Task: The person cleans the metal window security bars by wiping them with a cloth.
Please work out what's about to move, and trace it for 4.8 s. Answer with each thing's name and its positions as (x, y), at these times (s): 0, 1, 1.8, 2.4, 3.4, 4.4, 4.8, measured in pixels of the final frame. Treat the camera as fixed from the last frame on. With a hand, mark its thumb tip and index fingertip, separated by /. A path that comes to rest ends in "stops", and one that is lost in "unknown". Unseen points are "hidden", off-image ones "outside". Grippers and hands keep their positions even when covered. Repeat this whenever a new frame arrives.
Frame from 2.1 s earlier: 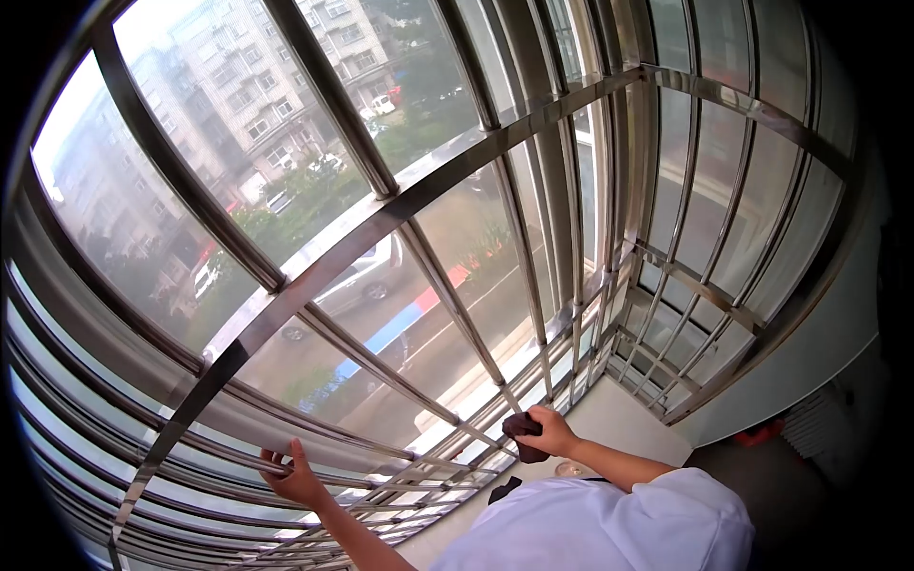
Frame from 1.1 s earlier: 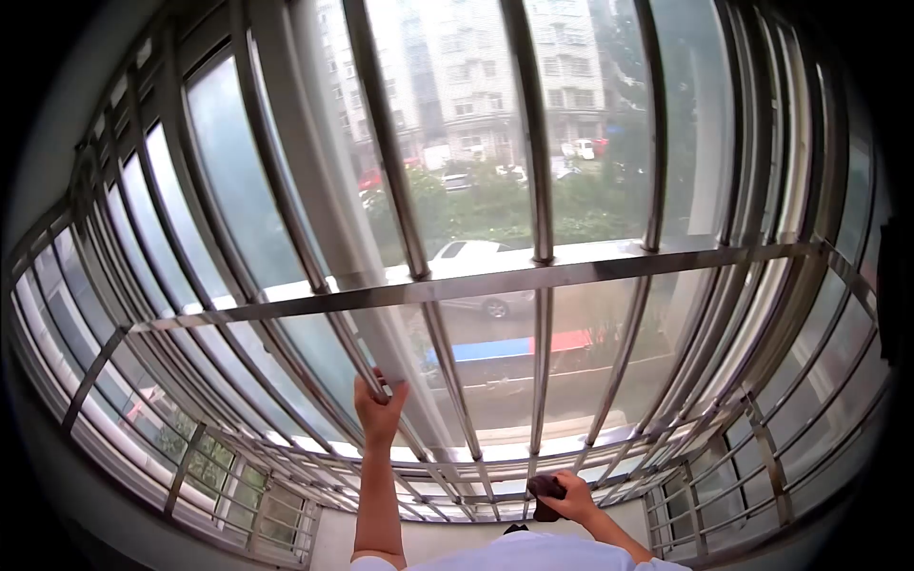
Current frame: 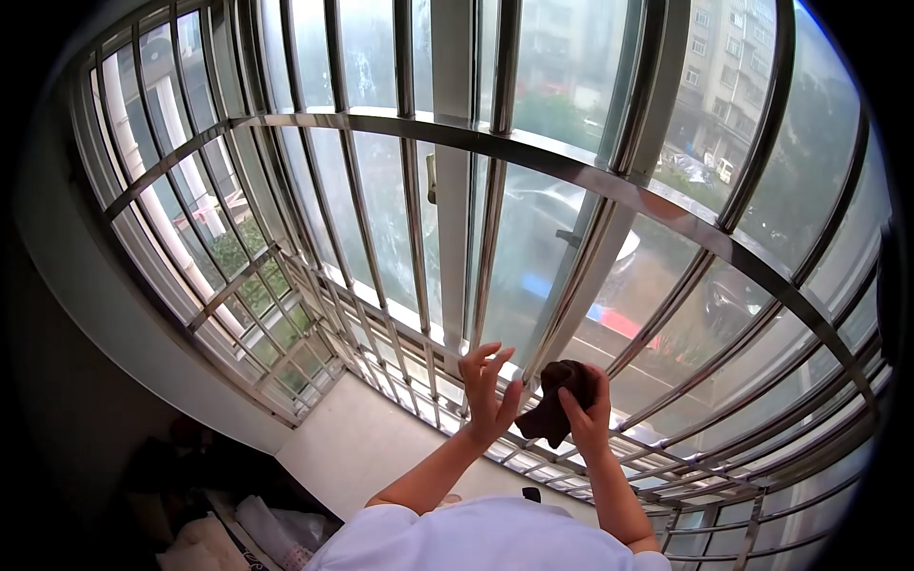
dark brown cloth: (554, 401) (459, 297) (455, 344) (463, 375) (428, 332) (476, 354) (454, 356)
left hand: (532, 385)/(510, 344) (457, 315)/(473, 301) (451, 339)/(446, 329) (453, 356)/(448, 352) (463, 332)/(454, 328) (466, 368)/(463, 347) (447, 363)/(442, 345)
right hand: (560, 391)/(576, 366) (562, 284)/(586, 261) (568, 294)/(585, 269) (569, 298)/(584, 272) (564, 294)/(579, 271) stops

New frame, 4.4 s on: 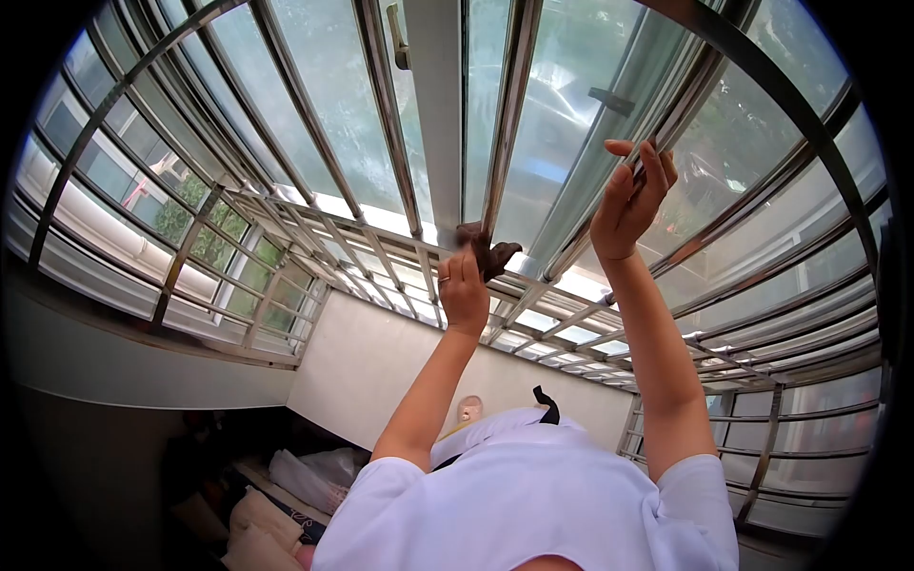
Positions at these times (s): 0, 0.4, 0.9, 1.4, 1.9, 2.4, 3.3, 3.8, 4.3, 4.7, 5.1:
dark brown cloth: (487, 253) (462, 262) (481, 280) (467, 317) (481, 268) (465, 290) (430, 277) (435, 279) (492, 274) (545, 304) (526, 297)
left hand: (476, 271)/(469, 247) (454, 271)/(445, 250) (485, 286)/(463, 269) (478, 315)/(462, 315) (497, 271)/(462, 262) (464, 295)/(446, 287) (439, 277)/(424, 281) (438, 278)/(421, 278) (494, 274)/(467, 265) (548, 305)/(524, 285) (536, 308)/(511, 298)
right hand: (622, 167)/(638, 145) (621, 165)/(637, 142) (629, 296)/(630, 280) (674, 282)/(707, 255) (665, 247)/(670, 233) (665, 249)/(675, 235) (670, 252)/(679, 238) (671, 250)/(681, 236) (667, 249)/(678, 235) stops

